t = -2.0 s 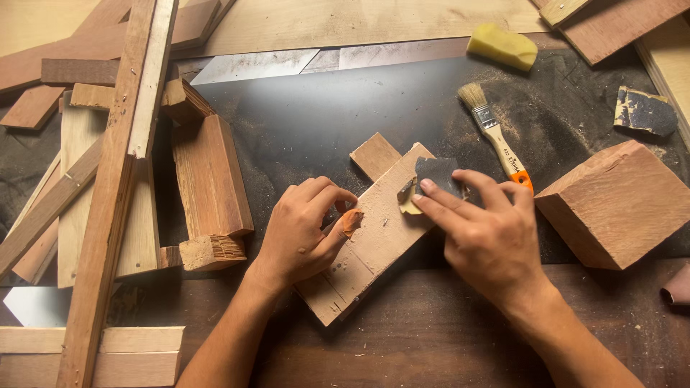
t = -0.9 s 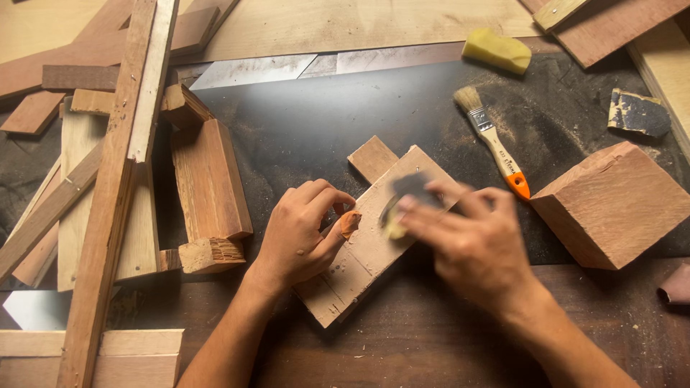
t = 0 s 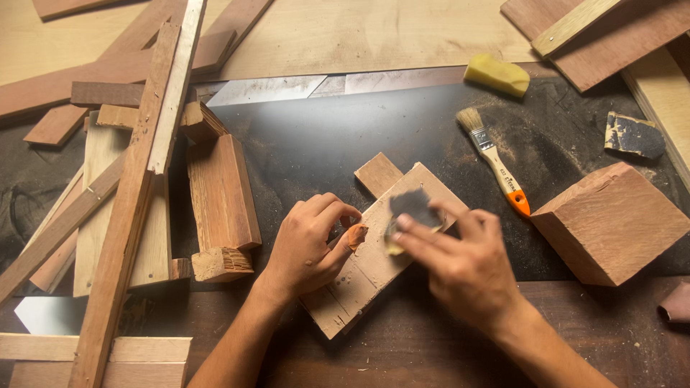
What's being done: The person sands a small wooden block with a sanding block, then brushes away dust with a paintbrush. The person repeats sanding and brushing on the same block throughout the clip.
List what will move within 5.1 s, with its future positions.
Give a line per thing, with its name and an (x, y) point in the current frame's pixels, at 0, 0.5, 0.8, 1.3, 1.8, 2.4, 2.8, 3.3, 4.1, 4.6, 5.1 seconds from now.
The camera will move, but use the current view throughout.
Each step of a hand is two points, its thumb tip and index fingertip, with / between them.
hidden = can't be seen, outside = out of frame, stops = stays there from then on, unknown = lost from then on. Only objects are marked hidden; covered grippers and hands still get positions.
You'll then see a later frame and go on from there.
dark sandpaper with yellow backing: (411, 217) (390, 232) (388, 238) (403, 220) (404, 220) (419, 209) (420, 205) (387, 242) (390, 229) (423, 206) (379, 245)
right hand: (426, 242)/(401, 231) (415, 261)/(389, 251) (410, 265)/(384, 255) (427, 247)/(396, 238) (419, 244)/(394, 237) (435, 241)/(410, 230) (440, 239)/(411, 226) (412, 271)/(382, 264) (417, 259)/(391, 254) (428, 231)/(406, 221) (405, 270)/(378, 268)

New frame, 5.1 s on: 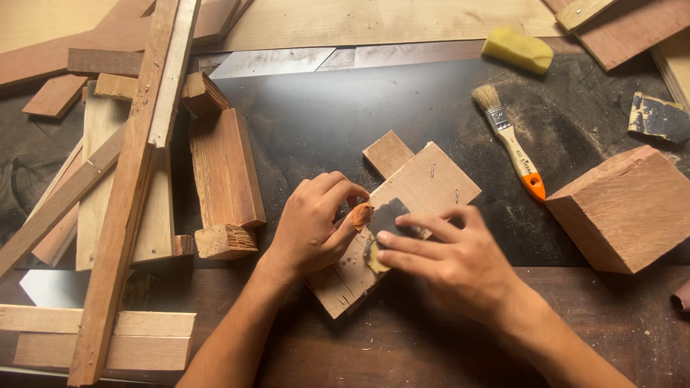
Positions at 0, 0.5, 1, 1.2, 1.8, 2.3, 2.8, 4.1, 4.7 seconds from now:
dark sandpaper with yellow backing: (388, 227) (449, 179) (422, 211) (444, 183) (432, 174) (448, 174) (415, 205) (425, 191) (436, 180)
flat wooden block with nails: (389, 228) (389, 227) (390, 229) (390, 227) (400, 210) stops
left hand: (373, 208)/(361, 201) (371, 207)/(360, 202) (374, 208)/(361, 203) (374, 208)/(361, 200) (374, 216)/(361, 203) (372, 213)/(364, 190) (361, 206)/(364, 183) (361, 205)/(364, 185) (353, 209)/(361, 186)
right hand: (414, 253)/(387, 251) (468, 208)/(440, 200) (448, 240)/(418, 238) (469, 214)/(440, 206) (457, 204)/(430, 197) (467, 195)/(439, 187) (447, 229)/(418, 229) (447, 215)/(416, 213) (453, 210)/(423, 205)

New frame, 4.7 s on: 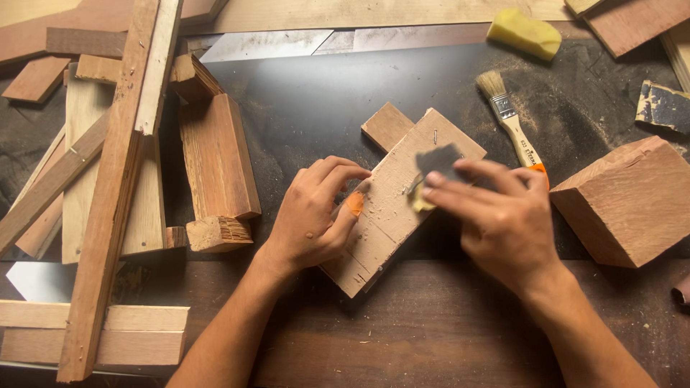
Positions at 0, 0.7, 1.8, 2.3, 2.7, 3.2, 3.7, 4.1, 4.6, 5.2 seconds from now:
dark sandpaper with yellow backing: (438, 172) (397, 210) (397, 211) (396, 212) (395, 212) (410, 189) (393, 198) (379, 214) (392, 203) (416, 180)
right hand: (455, 203)/(425, 198) (419, 246)/(399, 242) (417, 246)/(396, 242) (415, 247)/(396, 242) (417, 249)/(399, 242) (431, 220)/(405, 218) (405, 230)/(393, 221) (388, 254)/(376, 239) (395, 233)/(385, 227) (422, 219)/(404, 209)

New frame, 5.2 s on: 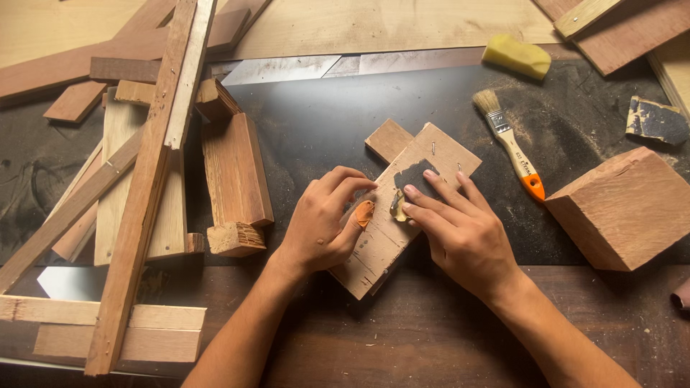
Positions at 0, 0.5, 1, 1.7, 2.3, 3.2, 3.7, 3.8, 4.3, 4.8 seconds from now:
dark sandpaper with yellow backing: (414, 185) (386, 212) (408, 189) (395, 200) (391, 208) (419, 185) stops
right hand: (421, 222)/(404, 212) (405, 244)/(384, 236) (414, 222)/(401, 215) (411, 227)/(391, 222) (408, 231)/(385, 228) (421, 221)/(408, 211) (420, 221)/(409, 211) (419, 221)/(408, 211) (419, 221)/(408, 211) (411, 229)/(404, 211)

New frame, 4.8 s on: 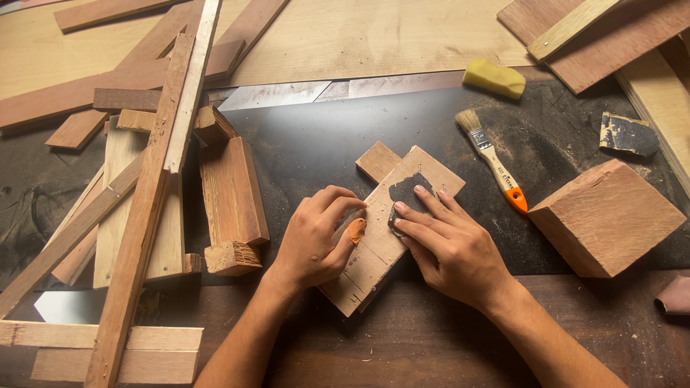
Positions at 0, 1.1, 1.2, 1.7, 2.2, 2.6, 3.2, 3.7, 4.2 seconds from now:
dark sandpaper with yellow backing: (409, 198) (392, 204) (393, 204) (394, 204) (386, 212) (397, 202) (406, 199) (392, 194) (391, 208)
flat wooden block with nails: (388, 230) (387, 228) (386, 229) (385, 230) (387, 229) (388, 229) (388, 229) (386, 213) (390, 221)
right hand: (404, 241)/(397, 223) (396, 245)/(385, 229) (396, 244)/(384, 231) (400, 243)/(388, 230) (397, 249)/(381, 237) (402, 242)/(389, 229) (407, 234)/(396, 223) (399, 230)/(385, 222) (399, 238)/(385, 232)

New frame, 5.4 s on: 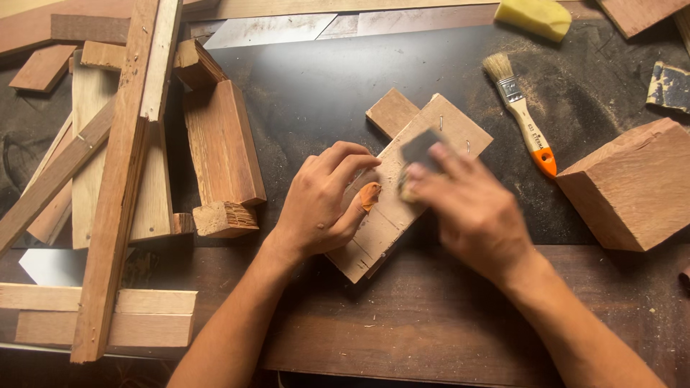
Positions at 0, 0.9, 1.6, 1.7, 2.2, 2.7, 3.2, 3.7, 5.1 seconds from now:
dark sandpaper with yellow backing: (420, 158) (382, 197) (383, 198) (391, 185) (392, 183) (397, 176) (381, 223) (400, 175) (414, 182)
paintbrush with orange-tipped handle: (520, 112) (520, 112) (520, 112) (520, 112) (520, 112) (520, 112) (520, 112) (520, 112) (523, 129)
left hand: (366, 191)/(370, 165) (369, 178)/(364, 165) (371, 181)/(366, 168) (370, 180)/(366, 169) (368, 178)/(367, 168) (367, 179)/(364, 167) (359, 176)/(361, 162) (351, 177)/(363, 164) (373, 205)/(385, 173)
right hand: (418, 193)/(403, 189) (404, 239)/(380, 232) (402, 236)/(381, 230) (405, 220)/(387, 216) (407, 217)/(389, 213) (404, 214)/(390, 210) (396, 249)/(375, 251) (415, 210)/(395, 212) (486, 178)/(493, 123)

